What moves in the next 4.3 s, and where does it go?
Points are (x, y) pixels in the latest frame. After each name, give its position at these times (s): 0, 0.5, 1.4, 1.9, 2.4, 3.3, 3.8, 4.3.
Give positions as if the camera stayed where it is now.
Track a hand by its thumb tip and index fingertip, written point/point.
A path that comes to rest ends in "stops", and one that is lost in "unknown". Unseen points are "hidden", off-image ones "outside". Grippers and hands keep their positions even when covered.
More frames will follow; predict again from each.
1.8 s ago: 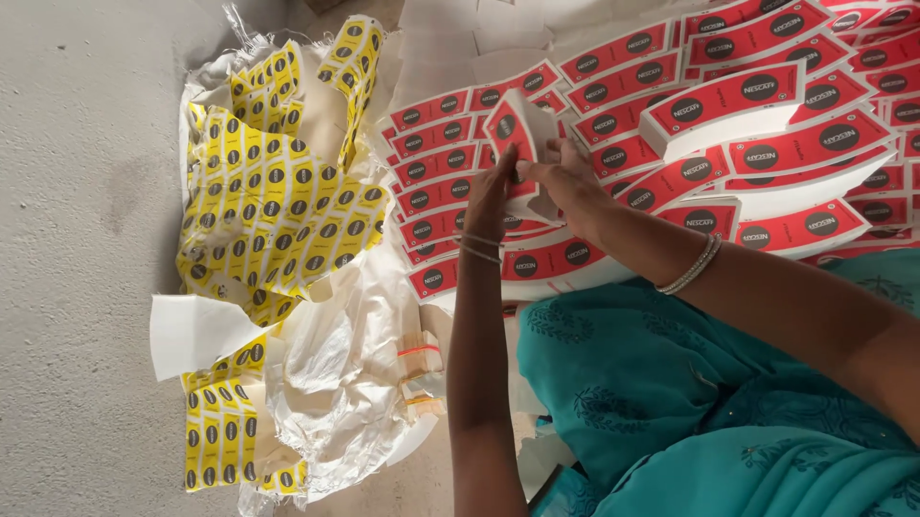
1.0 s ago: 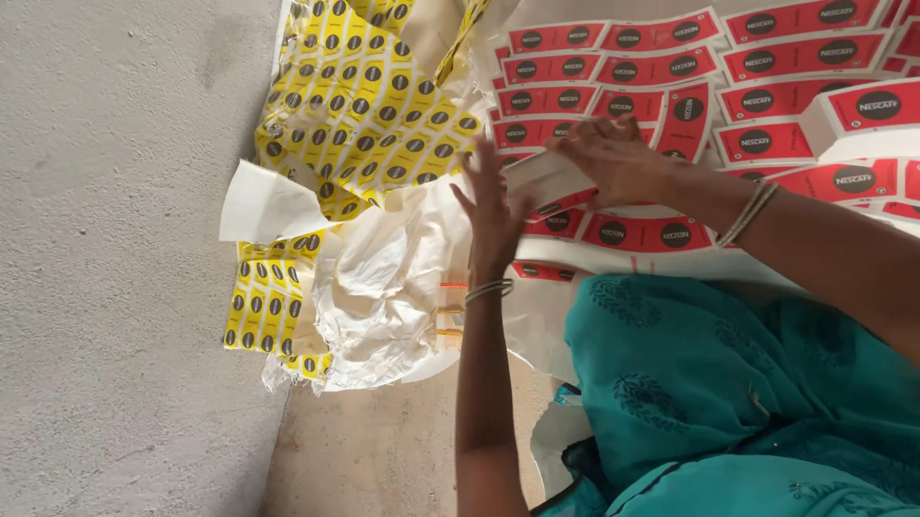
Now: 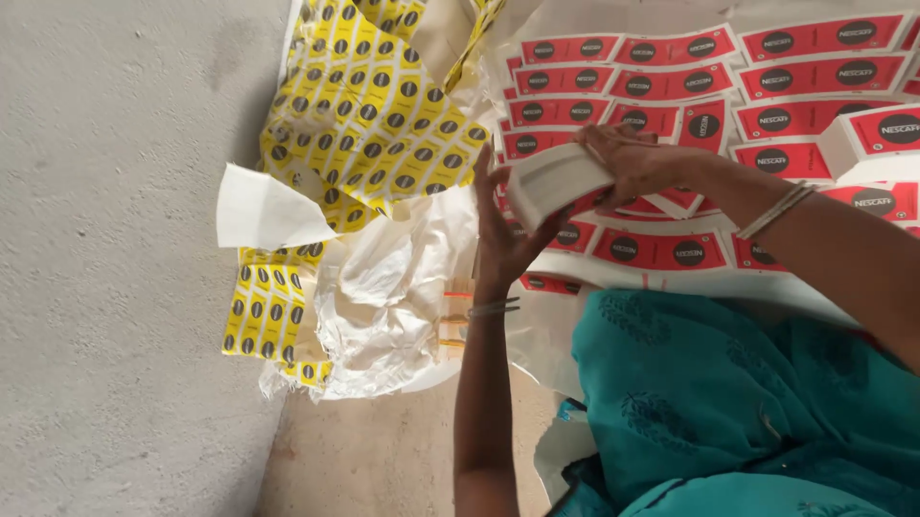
stack of red Nescafe cup blanks: (558, 184) (568, 188) (588, 178) (905, 48) (878, 117) (874, 118) (849, 121) (911, 118)
left hand: (566, 213)/(487, 150) (580, 234)/(527, 167) (580, 220)/(519, 151) (813, 70)/(778, 93) (762, 81)/(740, 94) (757, 85)/(776, 147) (793, 96)/(752, 111) (790, 125)/(723, 118)
right hand: (604, 216)/(574, 143) (619, 205)/(579, 147) (649, 189)/(620, 125) outside outside outside outside unknown

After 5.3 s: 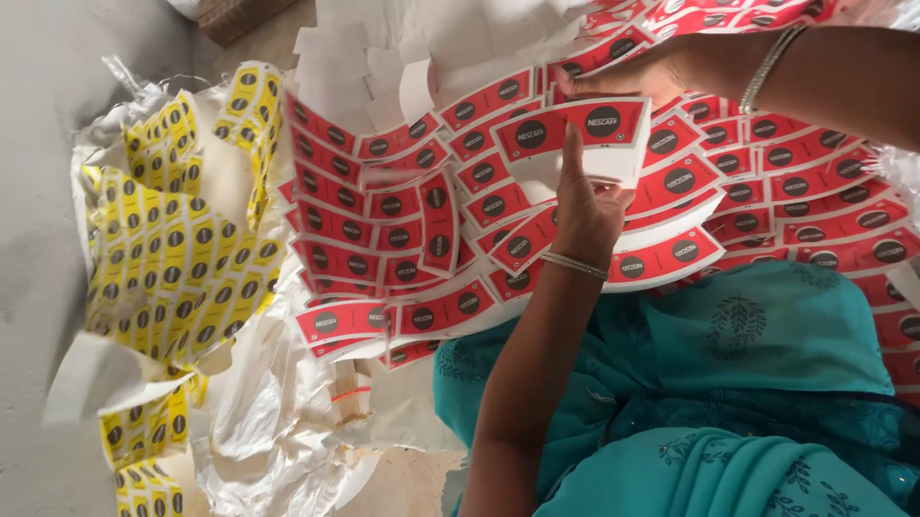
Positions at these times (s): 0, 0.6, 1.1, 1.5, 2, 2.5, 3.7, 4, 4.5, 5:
stack of red Nescafe cup blanks: (572, 141) (560, 166) (571, 178) (546, 179) (579, 170) (560, 174) (733, 226) (690, 278) (709, 289) (655, 288)
left hand: (574, 130)/(586, 154) (556, 168)/(561, 169) (522, 202)/(538, 200) (556, 262)/(494, 151) (547, 252)/(538, 118) (546, 240)/(536, 124) (690, 247)/(708, 218) (653, 266)/(676, 249) (671, 278)/(698, 269) (616, 275)/(643, 264)
right hand: (564, 89)/(561, 96) (553, 119)/(552, 119) (582, 200)/(545, 147) (590, 230)/(531, 153) (642, 89)/(621, 82) (597, 234)/(537, 145) (780, 275)/(846, 202) outside (889, 293)/(901, 293) outside

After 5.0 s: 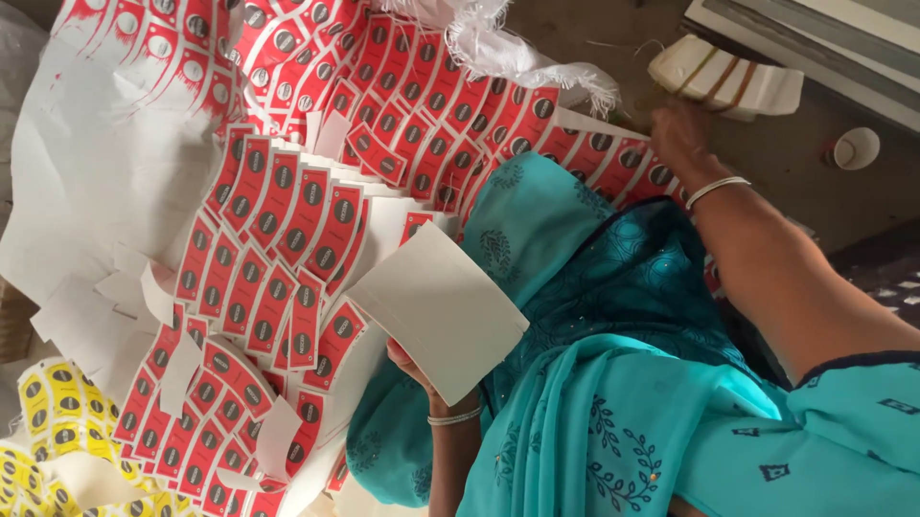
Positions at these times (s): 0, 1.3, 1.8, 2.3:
stack of red Nescafe cup blanks: (436, 312) (387, 345) (402, 395) (480, 376)
green rubber band: hidden (452, 246) (389, 289) hidden
left hand: (395, 334)/(414, 299) (353, 353)/(390, 290) (356, 394)/(392, 333) (449, 370)/(483, 329)
right hand: (651, 129)/(655, 118) (450, 232)/(444, 239) (371, 314)/(323, 275) (455, 355)/(333, 381)

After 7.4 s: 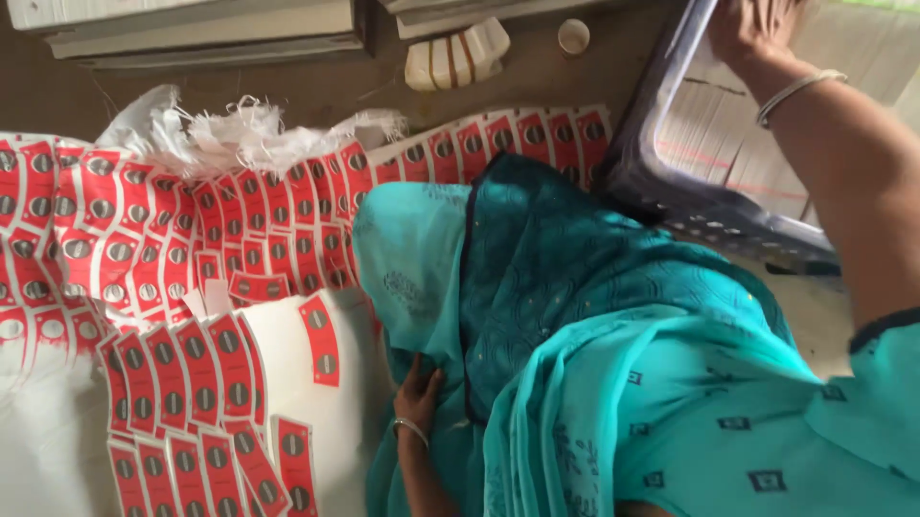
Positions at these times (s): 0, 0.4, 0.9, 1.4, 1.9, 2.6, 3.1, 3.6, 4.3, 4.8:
stack of red Nescafe cup blanks: (726, 72) (724, 109) (776, 84) (776, 84) hidden hidden hidden hidden hidden hidden
left hand: (440, 381)/(417, 361) (443, 383)/(418, 363) (439, 379)/(414, 362) (445, 385)/(422, 369) (386, 371)/(358, 359) outside outside outside outside outside
right hand: (726, 26)/(732, 0) (710, 141)/(654, 126) (717, 78)/(682, 63) (685, 162)/(678, 88) (579, 232)/(534, 196) (263, 417)/(243, 406) outside outside outside outside

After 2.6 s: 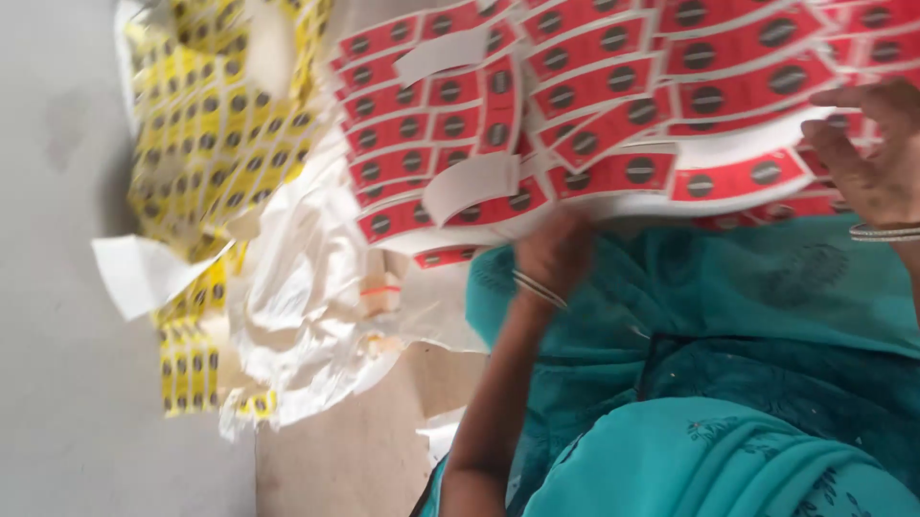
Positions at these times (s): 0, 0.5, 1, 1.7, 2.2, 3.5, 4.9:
small bunch of red Nescafe cup blanks: (471, 187) (402, 202) (413, 220) (425, 261) (527, 240) (444, 225) (420, 134)
left hand: (585, 216)/(587, 211) (431, 205)/(397, 182) (414, 209)/(407, 197) (437, 251)/(421, 221) (524, 227)/(540, 203) (409, 194)/(429, 167) (395, 115)/(399, 96)
right hand: (800, 135)/(816, 115) (517, 113)/(539, 60) (499, 121)/(495, 39) (574, 157)/(580, 105) (580, 144)/(592, 138) (471, 86)/(462, 60) outside

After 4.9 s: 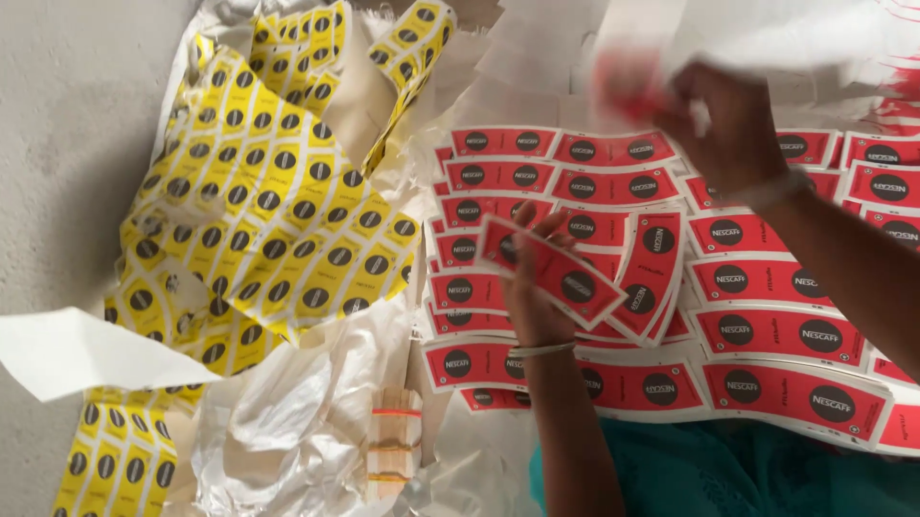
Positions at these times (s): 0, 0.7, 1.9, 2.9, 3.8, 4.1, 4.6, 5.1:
small bunch of red Nescafe cup blanks: (551, 270) (585, 267) (590, 280) (510, 265) (519, 265) (493, 279) (816, 375) (809, 311)
sheet of red cup blanks with white back: (575, 72) (575, 72) (575, 72) (616, 67) (693, 39) (773, 251) outside outside
left hand: (528, 237)/(530, 209) (579, 238)/(594, 236) (565, 235)/(608, 240) (489, 248)/(486, 221) (505, 241)/(502, 212) (482, 248)/(472, 215) (849, 331)/(863, 321) (842, 302)/(824, 317)
right hand: (655, 114)/(679, 113) (628, 232)/(614, 232) (559, 228)/(525, 178) (598, 120)/(628, 38) (728, 121)/(754, 93) (868, 258)/(847, 227) outside outside

